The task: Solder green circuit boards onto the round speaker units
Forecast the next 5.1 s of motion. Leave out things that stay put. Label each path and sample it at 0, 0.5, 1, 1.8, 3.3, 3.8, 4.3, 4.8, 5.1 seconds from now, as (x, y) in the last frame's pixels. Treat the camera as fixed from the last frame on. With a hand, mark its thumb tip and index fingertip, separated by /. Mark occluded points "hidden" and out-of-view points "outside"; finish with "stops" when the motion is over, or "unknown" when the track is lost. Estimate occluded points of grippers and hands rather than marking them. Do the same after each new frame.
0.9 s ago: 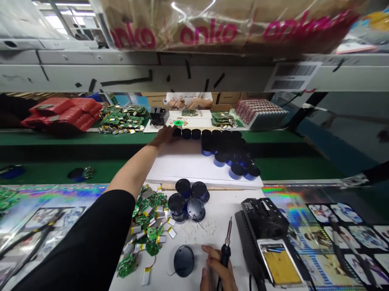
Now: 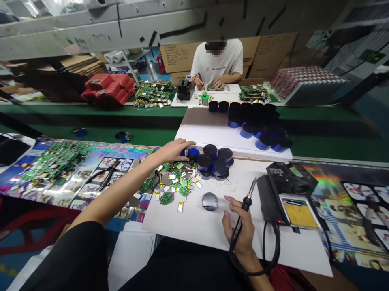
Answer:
black soldering iron: (246, 206) (232, 200) (245, 213) (236, 210) (247, 216) (240, 214) (237, 213) (235, 212) (232, 210)
round blue and black speaker unit: (210, 201) (210, 201) (221, 212) (211, 187) stops
round blue and black speaker unit: (184, 151) (183, 214) (194, 200) (205, 215) hidden hidden (206, 213) (210, 212) (211, 211)
green circuit board with battery: hidden hidden hidden (176, 207) (215, 217) (215, 223) (218, 220) (217, 219) (214, 215)
left hand: (189, 159)/(194, 144) (187, 217)/(193, 205) (202, 204)/(202, 191) (182, 209)/(180, 206) (218, 215)/(217, 209) (216, 217)/(210, 207) (211, 231)/(210, 204) (209, 209)/(206, 201) (210, 214)/(209, 214)
right hand: (226, 212)/(229, 208) (209, 213)/(215, 204) (219, 221)/(225, 213) (207, 226)/(216, 216) (215, 227)/(225, 225) (211, 234)/(221, 226) (216, 231)/(221, 223) (216, 228)/(218, 221) (214, 223)/(215, 217)

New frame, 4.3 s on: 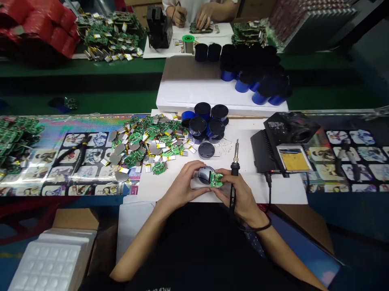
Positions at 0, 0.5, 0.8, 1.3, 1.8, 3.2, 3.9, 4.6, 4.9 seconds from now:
black soldering iron: (235, 170) (232, 170) (230, 168) (238, 170) (231, 166) (256, 186) (242, 184) stops
green circuit board with battery: (216, 179) (214, 178) (212, 175) stops
left hand: (209, 190)/(206, 167) (205, 171)/(202, 164) (208, 176)/(206, 176) (207, 176)/(207, 176) (206, 176)/(206, 177) (202, 179)/(204, 183) stops
right hand: (214, 189)/(220, 181) (214, 186)/(216, 180) (211, 183)/(213, 177) (219, 183)/(220, 185) (214, 179)/(214, 179) (249, 184)/(250, 178) (234, 185)/(237, 181) stops

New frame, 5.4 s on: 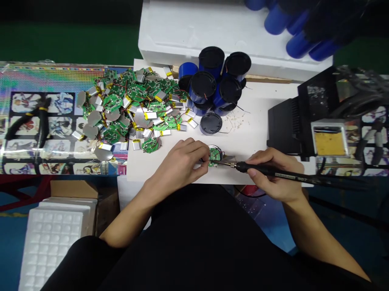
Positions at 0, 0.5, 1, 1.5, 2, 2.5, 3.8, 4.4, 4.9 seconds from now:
black soldering iron: (255, 169) (286, 168) (233, 154) (239, 155) (275, 172) (257, 195) (277, 198) (257, 161) (253, 160)
round blue and black speaker unit: (215, 154) (215, 155) (214, 154) (215, 153) (220, 155) (218, 152) (219, 152) (219, 152) (141, 106)
green circuit board with battery: (214, 156) (214, 157) (213, 155) (217, 155) (221, 157) (220, 155) (221, 154) (221, 152) (128, 101)
left hand: (205, 160)/(206, 164) (205, 161)/(206, 164) (209, 163)/(208, 161) (210, 165)/(213, 163) (214, 162)/(215, 164) (214, 161)/(214, 163) (215, 161)/(214, 163) (213, 167)/(213, 162) (136, 137)/(113, 121)
right hand: (244, 169)/(247, 166) (263, 178)/(265, 156) (215, 165)/(213, 162) (220, 167)/(218, 164) (278, 190)/(279, 165) (247, 190)/(249, 185) (263, 190)/(269, 183) (249, 159)/(254, 153) (245, 159)/(248, 152)

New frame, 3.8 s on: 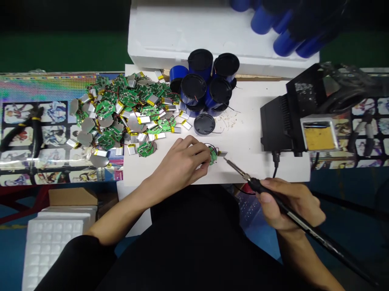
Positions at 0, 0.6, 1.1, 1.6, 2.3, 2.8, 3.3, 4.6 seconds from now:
black soldering iron: (270, 195) (251, 159) (248, 158) (253, 155) (225, 149) (211, 125) (240, 137) (253, 152)
round blue and black speaker unit: (204, 124) (204, 124) (204, 124) (204, 124) (202, 143) hidden hidden (208, 154)
round blue and black speaker unit: (210, 153) (210, 153) (126, 111) (67, 45) hidden hidden hidden hidden
green circuit board with battery: (211, 155) (211, 154) (110, 105) (60, 33) hidden hidden hidden hidden
green circuit board with battery: hidden hidden hidden hidden (146, 126) (177, 134) (192, 168) (226, 158)
left hand: (210, 162)/(209, 163) (208, 167)/(208, 162) (128, 142)/(104, 128) (91, 58)/(70, 50) (153, 124)/(147, 122) (176, 128)/(167, 122) (205, 139)/(198, 132) (210, 157)/(211, 157)
right hand: (257, 188)/(262, 180) (244, 158)/(248, 151) (240, 158)/(243, 150) (233, 165)/(234, 153) (207, 160)/(204, 158) (182, 147)/(185, 143) (202, 157)/(218, 152) (223, 168)/(231, 160)

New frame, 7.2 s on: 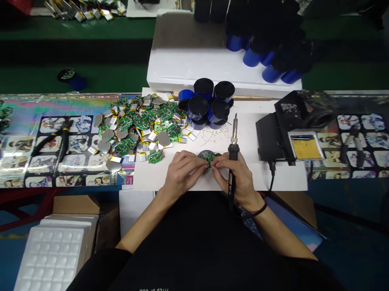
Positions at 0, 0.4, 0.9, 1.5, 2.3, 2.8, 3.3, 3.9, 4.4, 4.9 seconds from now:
black soldering iron: (233, 155) (231, 156) (229, 161) (259, 169) (245, 174) (244, 173) (267, 174) (228, 160) (224, 163) (254, 179)
right hand: (215, 167)/(215, 166) (215, 170)/(214, 169) (214, 173)/(211, 171) (251, 170)/(248, 160) (237, 173)/(238, 170) (236, 174)/(237, 171) (255, 171)/(258, 165) (215, 171)/(212, 166) (214, 173)/(208, 170) (250, 190)/(251, 171)

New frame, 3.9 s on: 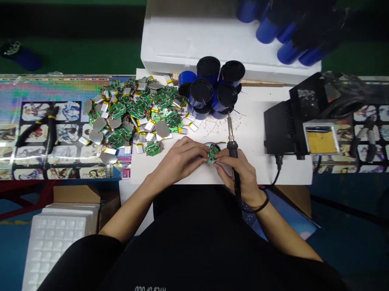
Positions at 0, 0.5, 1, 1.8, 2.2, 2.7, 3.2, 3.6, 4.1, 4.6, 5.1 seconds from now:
black soldering iron: (233, 154) (229, 156) (264, 175) (252, 198) (249, 197) (250, 198) (290, 185) (283, 128) (259, 96) (257, 130) (253, 159)
round blue and black speaker unit: (212, 151) (215, 151) (217, 153) (220, 153) (219, 153) (219, 154) (219, 153) (216, 154) (152, 105) (96, 37) (85, 33)
round blue and black speaker unit: (225, 97) (225, 97) (225, 97) (225, 97) (225, 97) (225, 97) (225, 97) (225, 97) (225, 97) (221, 129) (210, 158)
green circuit board with battery: (212, 154) (215, 152) (219, 155) (220, 159) (219, 158) (219, 159) (219, 158) (217, 154) (143, 98) (96, 28) (89, 26)
left hand: (207, 160)/(208, 160) (209, 161)/(211, 161) (213, 161)/(213, 162) (214, 160)/(211, 161) (212, 161)/(212, 160) (213, 160)/(211, 160) (213, 159)/(211, 161) (215, 166)/(213, 160) (161, 127)/(144, 119) (112, 55)/(101, 44) (156, 97)/(151, 93)
right hand: (218, 165)/(216, 160) (218, 166)/(211, 164) (258, 187)/(260, 166) (241, 192)/(246, 191) (239, 192)/(243, 190) (238, 191)/(244, 191) (276, 185)/(295, 174) (243, 134)/(252, 129) (231, 110)/(232, 100) (229, 144)/(231, 137) (229, 168)/(232, 163)

